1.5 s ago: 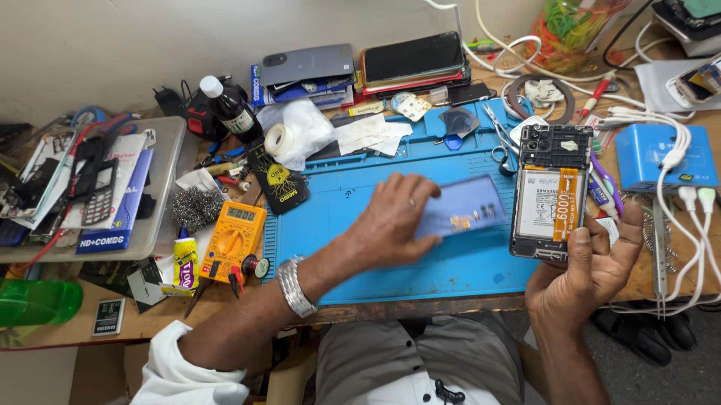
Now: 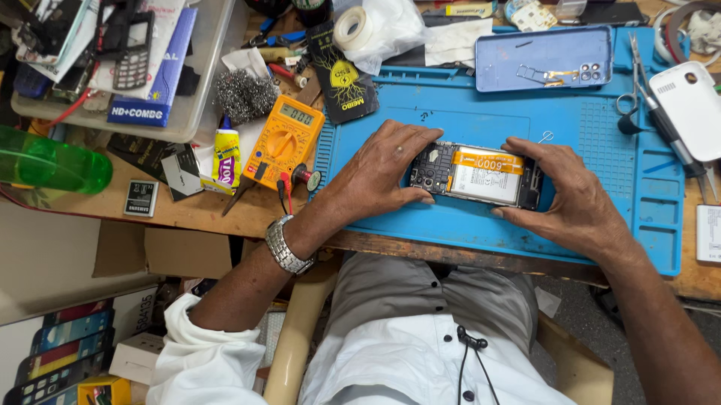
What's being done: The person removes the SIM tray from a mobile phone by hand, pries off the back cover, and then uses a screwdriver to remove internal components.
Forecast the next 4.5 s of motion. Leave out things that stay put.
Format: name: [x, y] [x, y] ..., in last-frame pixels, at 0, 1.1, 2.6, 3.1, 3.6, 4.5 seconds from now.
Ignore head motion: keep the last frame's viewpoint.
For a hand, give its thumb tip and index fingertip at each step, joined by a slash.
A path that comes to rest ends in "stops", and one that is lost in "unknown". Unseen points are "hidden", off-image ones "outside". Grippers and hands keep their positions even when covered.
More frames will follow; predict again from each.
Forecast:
opened smartphone with exposed battery: [474, 174] [471, 180] [484, 180] [477, 183] [477, 181] [486, 162]
black and grey precision screwdriver: [676, 142] [665, 131] [558, 68] [481, 129] [479, 130] [484, 97]
left hand: [429, 206]/[437, 130] [441, 197]/[440, 139] [432, 207]/[421, 138] [430, 209]/[422, 136] [431, 204]/[423, 134] [435, 176]/[453, 115]
right hand: [499, 220]/[512, 143] [685, 152]/[703, 133] [549, 102]/[534, 81] [467, 147]/[496, 93] [461, 146]/[493, 98] [473, 127]/[492, 66]

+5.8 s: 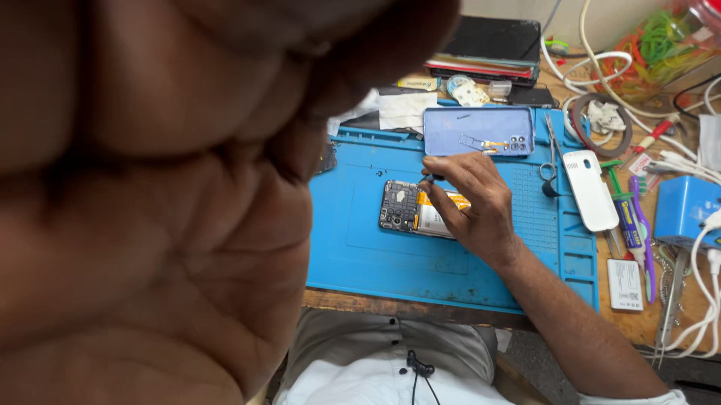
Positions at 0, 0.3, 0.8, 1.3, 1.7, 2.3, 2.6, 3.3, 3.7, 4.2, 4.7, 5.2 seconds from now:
black and grey precision screwdriver: [429, 178] [438, 174] [437, 174] [435, 156] [431, 150] [427, 153] [430, 153] [434, 152] [447, 144] [437, 153] stops
left hand: [316, 2]/outside [350, 17]/outside outside [382, 89]/[390, 58] [421, 168]/[434, 128] [433, 174]/[439, 113] [428, 173]/[434, 114] [410, 165]/[420, 153] [412, 174]/[414, 167] [409, 186]/[410, 175] [410, 183]/[409, 175] [406, 163]/[409, 165]
right hand: [423, 185]/[428, 161] [429, 185]/[435, 158] [425, 186]/[429, 154] [427, 174]/[428, 130] [425, 170]/[431, 127] [427, 167]/[428, 129] [428, 169]/[431, 126] [428, 172]/[438, 117] [445, 161]/[469, 98] [434, 170]/[445, 117] [431, 170]/[441, 122] [431, 170]/[440, 124]

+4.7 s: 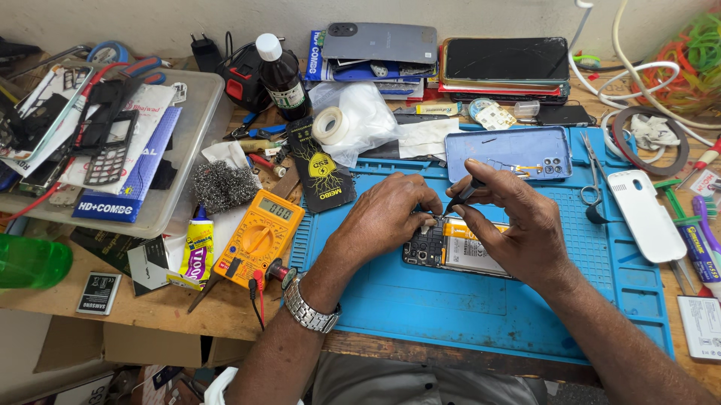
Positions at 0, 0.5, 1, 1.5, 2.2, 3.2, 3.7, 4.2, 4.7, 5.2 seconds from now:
black and grey precision screwdriver: [462, 196] [462, 196] [466, 196] [465, 196] [464, 197] [496, 172] [576, 140] [460, 220] [456, 221] [464, 214]
left hand: [435, 224]/[433, 216] [429, 203]/[433, 205] [427, 213]/[426, 210] [431, 213]/[428, 210] [453, 216]/[457, 162] [446, 209]/[445, 200] [468, 181]/[463, 171] [414, 282]/[419, 211] [414, 277]/[415, 212] [419, 266]/[420, 204]
right hand: [458, 213]/[468, 163] [458, 212]/[467, 166] [459, 214]/[470, 168] [458, 214]/[468, 169] [462, 213]/[471, 170] [489, 186]/[527, 128] [565, 152]/[634, 100] [455, 237]/[462, 196] [451, 238]/[455, 200] [453, 230]/[462, 194]

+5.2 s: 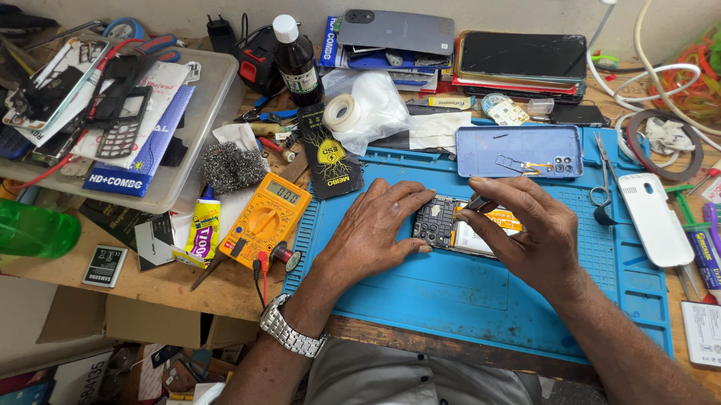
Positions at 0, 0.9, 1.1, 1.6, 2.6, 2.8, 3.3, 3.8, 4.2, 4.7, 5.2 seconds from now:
black and grey precision screwdriver: [477, 205] [480, 201] [479, 200] [468, 204] [474, 195] [473, 195] [473, 198] [470, 199] [476, 199] [500, 181] [477, 194]
left hand: [427, 256]/[431, 193] [429, 251]/[430, 190] [427, 251]/[429, 191] [447, 215]/[466, 152] [470, 220]/[484, 152] [469, 218]/[482, 153] [470, 218]/[486, 174] [476, 224]/[482, 171] [457, 221]/[468, 176] [451, 215]/[449, 203] [444, 219]/[447, 205]
right hand: [464, 221]/[476, 184] [464, 216]/[483, 179] [465, 215]/[483, 178] [464, 220]/[473, 172] [465, 216]/[479, 172] [464, 215]/[477, 172] [471, 215]/[480, 174] [469, 213]/[480, 171] [470, 218]/[481, 165] [491, 200]/[525, 136] [472, 213]/[483, 156]

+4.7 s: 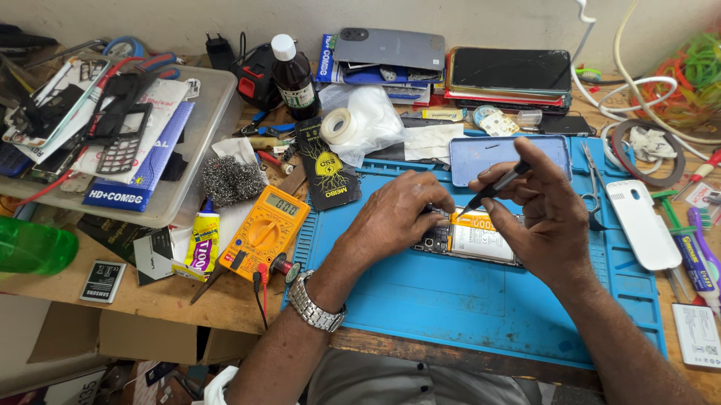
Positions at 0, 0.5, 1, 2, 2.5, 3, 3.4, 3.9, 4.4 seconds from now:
black and grey precision screwdriver: [491, 189] [470, 202] [472, 202] [475, 202] [485, 195] [620, 140] [647, 137] [628, 139] [576, 148]
left hand: [446, 223]/[444, 210] [440, 226]/[442, 212] [442, 228]/[443, 213] [442, 227]/[443, 216] [441, 229]/[441, 221] [433, 231]/[441, 227] [435, 231]/[441, 228] [432, 233]/[440, 229] [442, 222]/[437, 214]
right hand: [484, 208]/[514, 146] [466, 220]/[475, 165] [467, 221]/[475, 169] [474, 220]/[484, 161] [479, 212]/[500, 153] [596, 152]/[706, 94] [609, 152]/outside [602, 154]/[717, 90] [553, 164]/[628, 105]

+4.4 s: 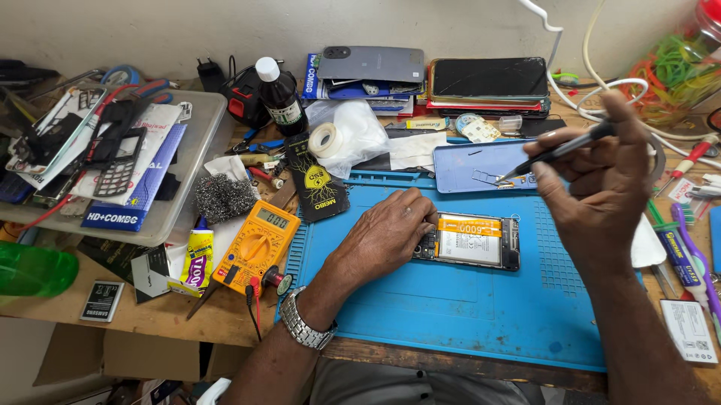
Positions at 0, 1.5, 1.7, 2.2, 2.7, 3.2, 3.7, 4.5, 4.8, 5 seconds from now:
black and grey precision screwdriver: [554, 152] [447, 237] [446, 236] [449, 229] [447, 232] [445, 229] [452, 230] [448, 227] [448, 224] [467, 213]
left hand: [430, 229]/[426, 221] [421, 263]/[429, 209] [433, 261]/[447, 199] [443, 246]/[459, 181] [448, 252]/[459, 187] [454, 257]/[461, 187] [448, 248]/[459, 192] [448, 257]/[455, 202] [433, 248]/[432, 222] [430, 243]/[432, 233]
right hand: [534, 168]/[599, 109] [442, 255]/[439, 212] [450, 254]/[445, 210] [451, 247]/[448, 207] [455, 242]/[448, 213] [450, 244]/[449, 216] [452, 245]/[452, 214] [448, 250]/[442, 204] [451, 244]/[447, 194] [466, 236]/[477, 172]

